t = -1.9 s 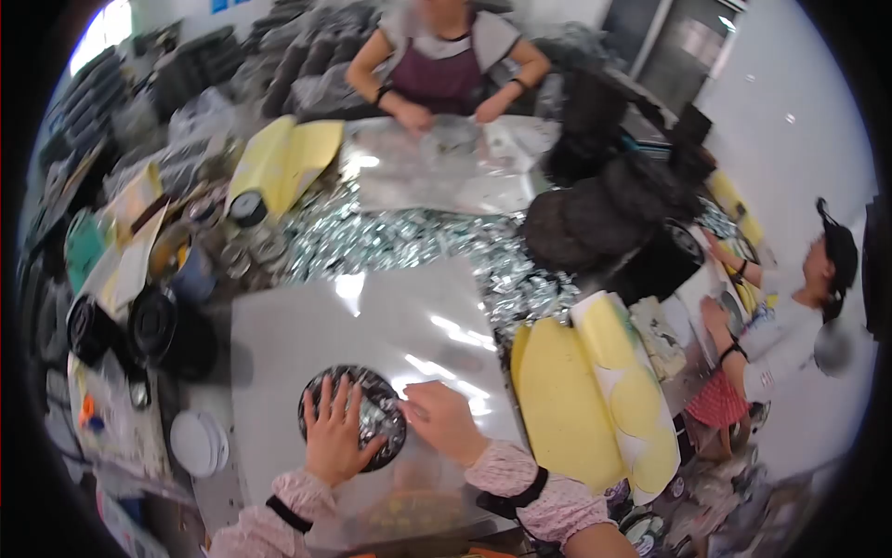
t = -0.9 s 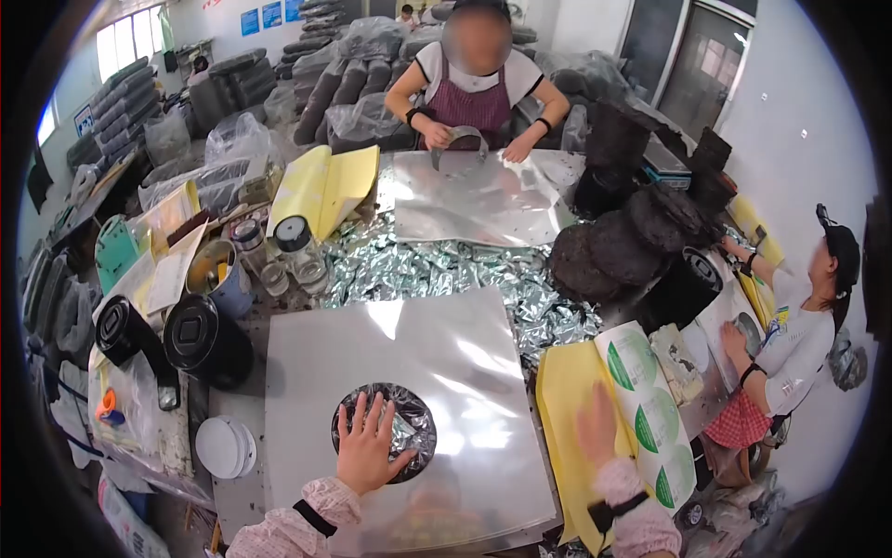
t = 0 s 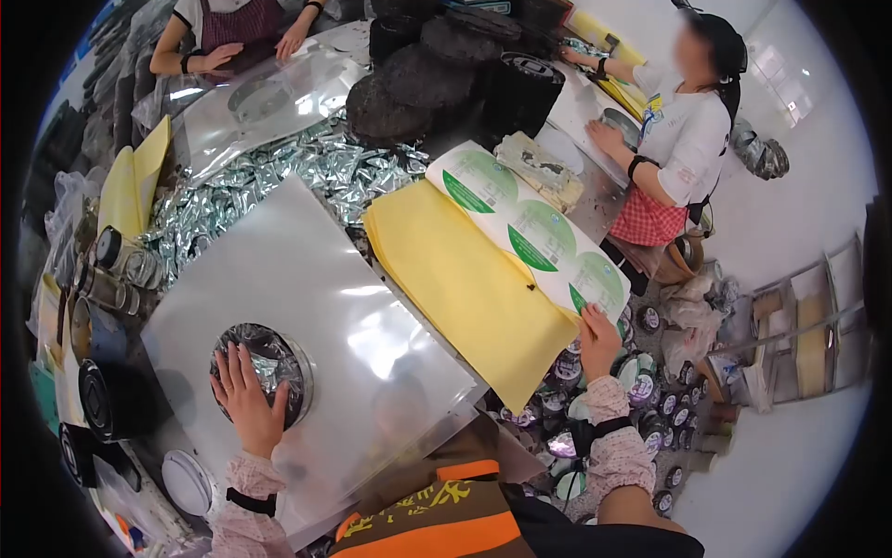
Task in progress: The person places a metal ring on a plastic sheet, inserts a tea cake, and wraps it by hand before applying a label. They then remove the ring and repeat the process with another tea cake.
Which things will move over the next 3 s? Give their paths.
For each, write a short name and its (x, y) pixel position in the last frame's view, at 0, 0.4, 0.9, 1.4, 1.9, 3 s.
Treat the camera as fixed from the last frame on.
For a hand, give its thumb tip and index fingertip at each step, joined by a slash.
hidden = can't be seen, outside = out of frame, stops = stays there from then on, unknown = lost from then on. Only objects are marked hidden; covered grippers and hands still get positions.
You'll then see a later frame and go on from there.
round green label: (596, 286) (595, 288) (596, 281) (328, 296) (209, 383) (209, 393)
metal ring: (266, 377) (266, 377) (266, 377) (266, 377) hidden (269, 410)
right hand: (584, 321)/(590, 307) (589, 314)/(593, 305) (612, 299)/(611, 298) (372, 335)/(372, 305) (219, 375)/(214, 341) (244, 390)/(221, 383)

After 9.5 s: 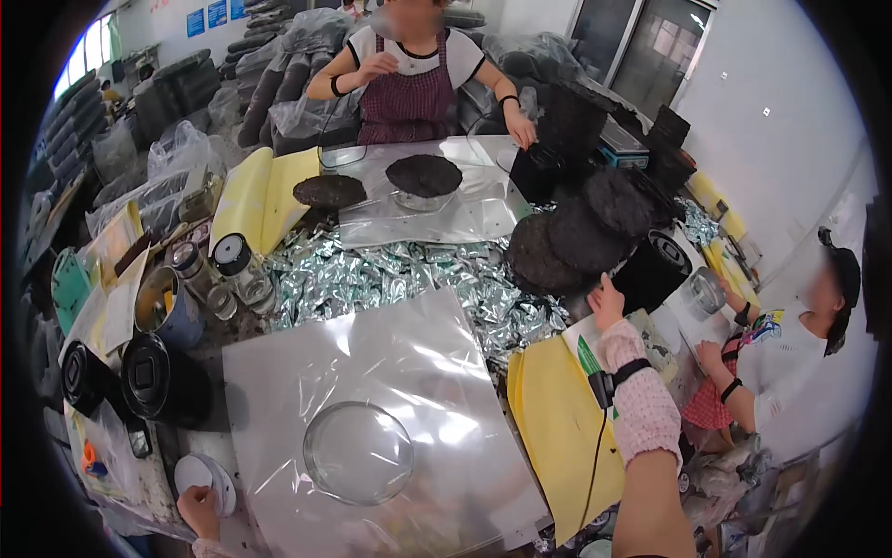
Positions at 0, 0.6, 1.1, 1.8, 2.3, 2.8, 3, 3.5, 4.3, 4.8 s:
clear plastic sheet: (376, 425) (376, 425) (376, 425) (376, 425) (376, 425) (376, 425) (376, 425) (376, 425) (376, 425) (356, 436)
white paper disc: (199, 483) (197, 480) (240, 463) hidden hidden hidden hidden hidden hidden hidden
dark round tea cake: (548, 255) (493, 295) (538, 277) (356, 457) (359, 454) (359, 454) (360, 454) hidden hidden hidden
round black plastic tray: (145, 375) (145, 375) (145, 375) (146, 370) (146, 370) (357, 455) (360, 450) hidden hidden hidden
dark round tea cake: hidden hidden (488, 299) (488, 299) (494, 298) (467, 305) (418, 351) (359, 447) (358, 429) (358, 453)
left hand: (209, 494)/(205, 495) (207, 496)/(204, 494) (265, 494)/(262, 485) (160, 415)/(154, 408) (156, 407)/(152, 405) (373, 513)/(371, 492) (392, 488)/(392, 447) (285, 427)/(304, 406) (376, 482)/(371, 428) (339, 383)/(336, 352)
right hand: (603, 274)/(599, 281) (530, 302)/(541, 285) (554, 313)/(547, 303) (398, 435)/(406, 417) (527, 310)/(542, 306) (518, 325)/(515, 316) (471, 350)/(455, 343) (404, 416)/(399, 402) (348, 497)/(348, 460) (351, 491)/(329, 436)

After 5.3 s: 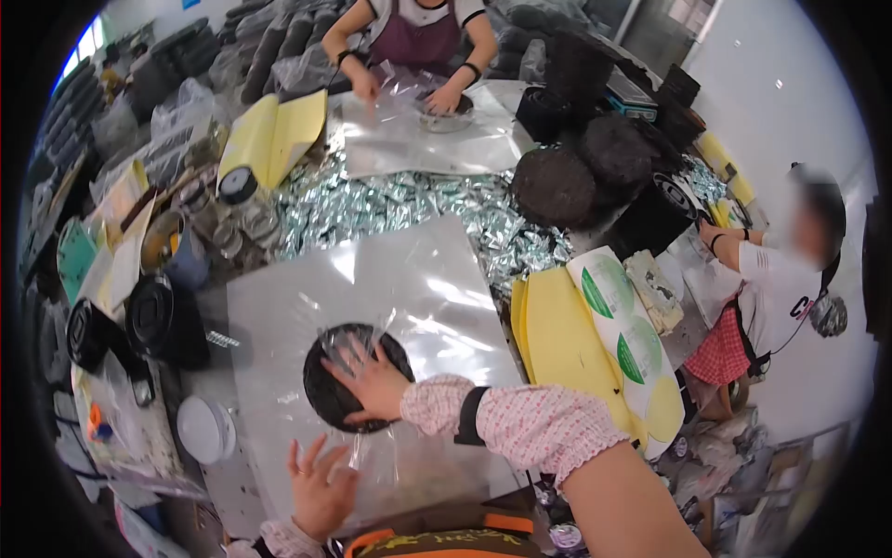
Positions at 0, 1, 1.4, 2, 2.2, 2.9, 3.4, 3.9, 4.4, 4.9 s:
clear plastic sheet: (376, 391) (380, 355) (345, 344) (361, 377) stops
small silver foil packets: hidden hidden hidden hidden hidden hidden hidden (539, 262) (517, 229) (363, 369)
left hand: (362, 483)/(359, 467) (365, 407)/(345, 402) (346, 415)/(291, 373) (353, 385)/(339, 359) (366, 393)/(345, 353) (394, 400)/(362, 356) (395, 402)/(363, 356) (396, 403)/(362, 356) (387, 398)/(363, 356) (381, 398)/(347, 351)
right hand: (350, 420)/(326, 360) (498, 341)/(503, 315) (362, 385)/(347, 361) (366, 352)/(358, 362) (351, 375)/(356, 371) (511, 229)/(522, 232) (542, 254)/(558, 242) (529, 266)/(541, 254) (500, 231)/(510, 230) (372, 377)/(377, 371)

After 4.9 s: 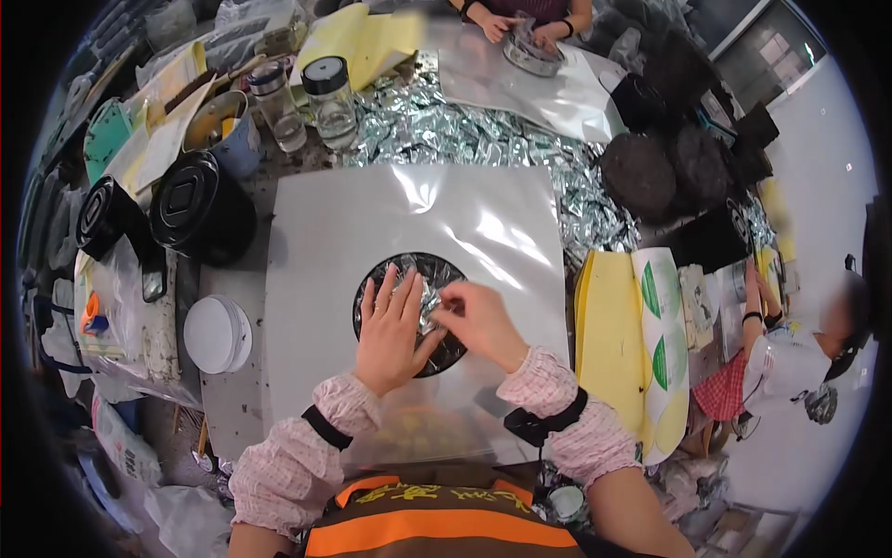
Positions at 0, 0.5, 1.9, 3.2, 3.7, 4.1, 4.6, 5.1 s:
metal ring: (414, 315) (414, 315) (414, 315) (411, 327) (431, 363) (434, 343) (336, 474) (410, 311)
clear plastic sheet: (414, 314) (414, 314) (414, 314) (414, 314) (414, 314) (280, 521) hidden hidden
dark round tea cake: (414, 314) (414, 314) (414, 314) (414, 314) (413, 315) (280, 522) hidden hidden
round green label: (668, 363) (668, 363) hidden (405, 317) (417, 308) (283, 520) hidden hidden
clear plastic sheet: hidden hidden hidden hidden hidden (386, 337) (405, 326) (419, 311)
left hand: (439, 339)/(418, 279) (449, 340)/(436, 286) (447, 336)/(438, 291) (447, 348)/(429, 290) (352, 316)/(349, 299) (243, 458)/(243, 448) (284, 407)/(287, 404) (242, 362)/(238, 356)
right hand: (437, 314)/(441, 308) (445, 319)/(445, 313) (584, 352)/(611, 325) (433, 277)/(428, 260) (482, 323)/(480, 306) (477, 358)/(482, 335) (405, 488)/(404, 469) (505, 481)/(492, 469)

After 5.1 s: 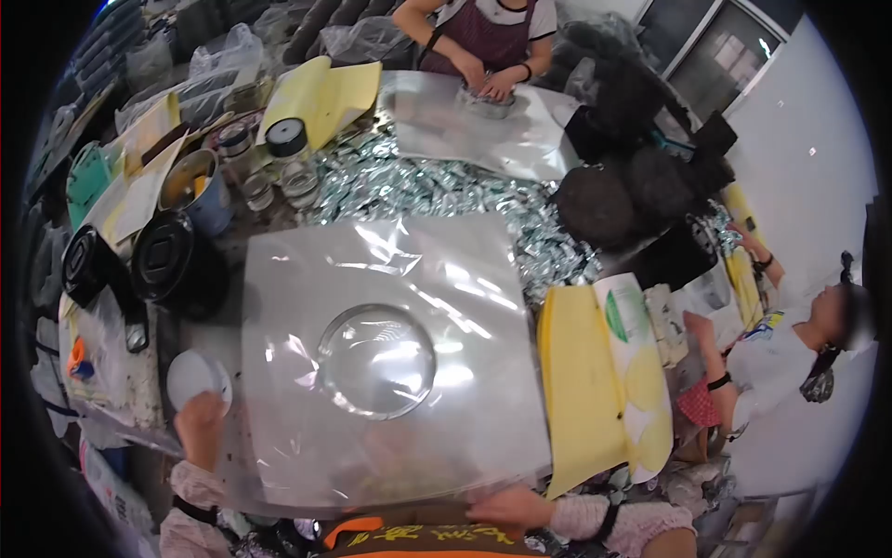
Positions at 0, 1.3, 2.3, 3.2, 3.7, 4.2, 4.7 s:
white paper disc: (197, 381) (375, 356) hidden hidden hidden hidden hidden
dark round tea cake: (595, 205) (544, 226) (378, 363) (385, 362) (381, 378) hidden hidden
round black plastic tray: (163, 255) (163, 255) (159, 253) (382, 355) (378, 373) hidden hidden
dark round tea cake: hidden hidden (541, 230) (541, 230) (414, 294) (378, 360) (376, 360)
left hand: (224, 413)/(220, 406) (350, 391)/(351, 379) (169, 287)/(159, 294) (406, 393)/(414, 341) (363, 349)/(361, 318) (356, 365)/(364, 331) (381, 369)/(400, 342)
right hand: (488, 514)/(474, 504) (576, 247)/(591, 240) (436, 352)/(439, 329) (466, 329)/(468, 311) (456, 365)/(448, 339) (357, 402)/(343, 342) (354, 397)/(343, 337)

